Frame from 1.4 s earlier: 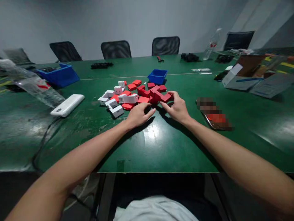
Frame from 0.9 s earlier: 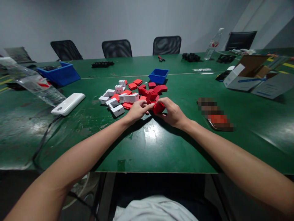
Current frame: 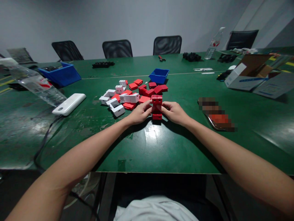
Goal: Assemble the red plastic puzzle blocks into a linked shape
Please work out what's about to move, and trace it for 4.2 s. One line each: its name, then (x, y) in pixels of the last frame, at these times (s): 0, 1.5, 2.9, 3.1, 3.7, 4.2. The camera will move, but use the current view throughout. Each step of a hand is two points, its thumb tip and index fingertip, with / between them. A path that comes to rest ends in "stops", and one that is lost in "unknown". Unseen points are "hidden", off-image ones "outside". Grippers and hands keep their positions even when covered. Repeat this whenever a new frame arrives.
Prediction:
left hand: (157, 109)/(158, 105) (155, 107)/(154, 114) (158, 106)/(156, 115) (157, 105)/(156, 115) (157, 108)/(157, 111) (156, 109)/(157, 111)

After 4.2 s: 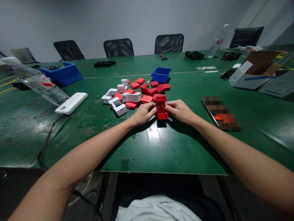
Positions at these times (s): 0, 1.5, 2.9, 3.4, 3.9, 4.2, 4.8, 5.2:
left hand: (159, 108)/(159, 110) (163, 105)/(154, 115) (163, 107)/(154, 114) (162, 108)/(158, 114) (163, 107)/(157, 115) stops

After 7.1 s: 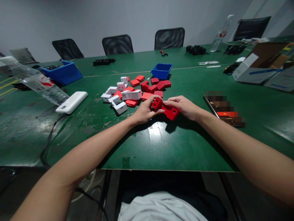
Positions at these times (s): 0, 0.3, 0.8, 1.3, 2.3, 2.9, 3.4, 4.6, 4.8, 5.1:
red U-shaped plastic block assembly: (164, 109) (161, 100) (162, 102) (160, 98) (165, 109) (160, 101) (160, 97) stops
left hand: (165, 112)/(162, 101) (162, 100)/(153, 96) (164, 110)/(157, 99) (162, 103)/(155, 97) (167, 120)/(167, 102) (163, 105)/(158, 95) (160, 100)/(155, 91) (163, 105)/(155, 94) (161, 102)/(154, 93) (161, 101)/(154, 93)
right hand: (163, 103)/(166, 108) (170, 89)/(165, 98) (164, 100)/(165, 94) (163, 103)/(162, 94) (159, 117)/(157, 102) (160, 113)/(160, 101) (163, 107)/(166, 93) (164, 96)/(164, 94) (162, 105)/(163, 92) (161, 109)/(162, 98)

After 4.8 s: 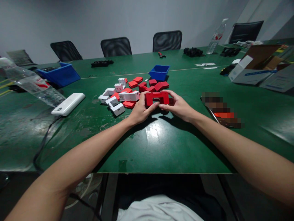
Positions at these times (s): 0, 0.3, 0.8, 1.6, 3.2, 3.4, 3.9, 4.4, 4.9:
left hand: (158, 103)/(151, 95) (158, 103)/(152, 95) (159, 105)/(152, 95) (158, 110)/(154, 96) (158, 113)/(155, 105) (159, 112)/(156, 102) (152, 96)/(153, 98) (150, 92)/(152, 99) (151, 92)/(149, 97)
right hand: (159, 106)/(160, 93) (158, 110)/(159, 99) (159, 109)/(160, 98) (167, 106)/(163, 94) (155, 115)/(157, 96) (157, 108)/(158, 93) (160, 107)/(159, 94) (159, 100)/(162, 106) (159, 109)/(159, 99)

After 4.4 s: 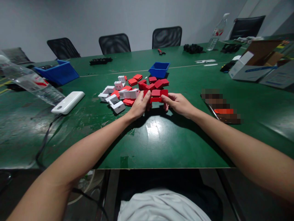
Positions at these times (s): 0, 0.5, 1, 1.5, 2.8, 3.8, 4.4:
red U-shaped plastic block assembly: (156, 97) (155, 97) (153, 98) (158, 104) (156, 96) stops
left hand: (150, 89)/(152, 97) (151, 89)/(150, 95) (158, 96)/(150, 90) (164, 115)/(160, 99) (154, 98)/(151, 93) (153, 103)/(153, 94) (153, 98)/(152, 89)
right hand: (160, 97)/(162, 104) (160, 106)/(160, 96) (159, 111)/(160, 102) (162, 110)/(158, 99) (160, 108)/(160, 99) (164, 104)/(167, 97) (156, 109)/(163, 99)

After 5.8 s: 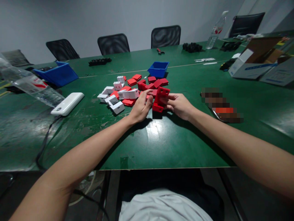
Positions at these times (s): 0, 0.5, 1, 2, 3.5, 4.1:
red U-shaped plastic block assembly: (160, 100) (159, 99) (154, 99) (157, 102) (158, 101) (162, 100)
left hand: (154, 97)/(155, 92) (164, 116)/(157, 86) (155, 97)/(155, 89) (161, 118)/(155, 91) (163, 117)/(158, 87) (163, 112)/(158, 90)
right hand: (158, 101)/(160, 99) (158, 98)/(159, 102) (158, 96)/(156, 106) (156, 105)/(163, 104) (159, 102)/(158, 89) (162, 103)/(159, 91)

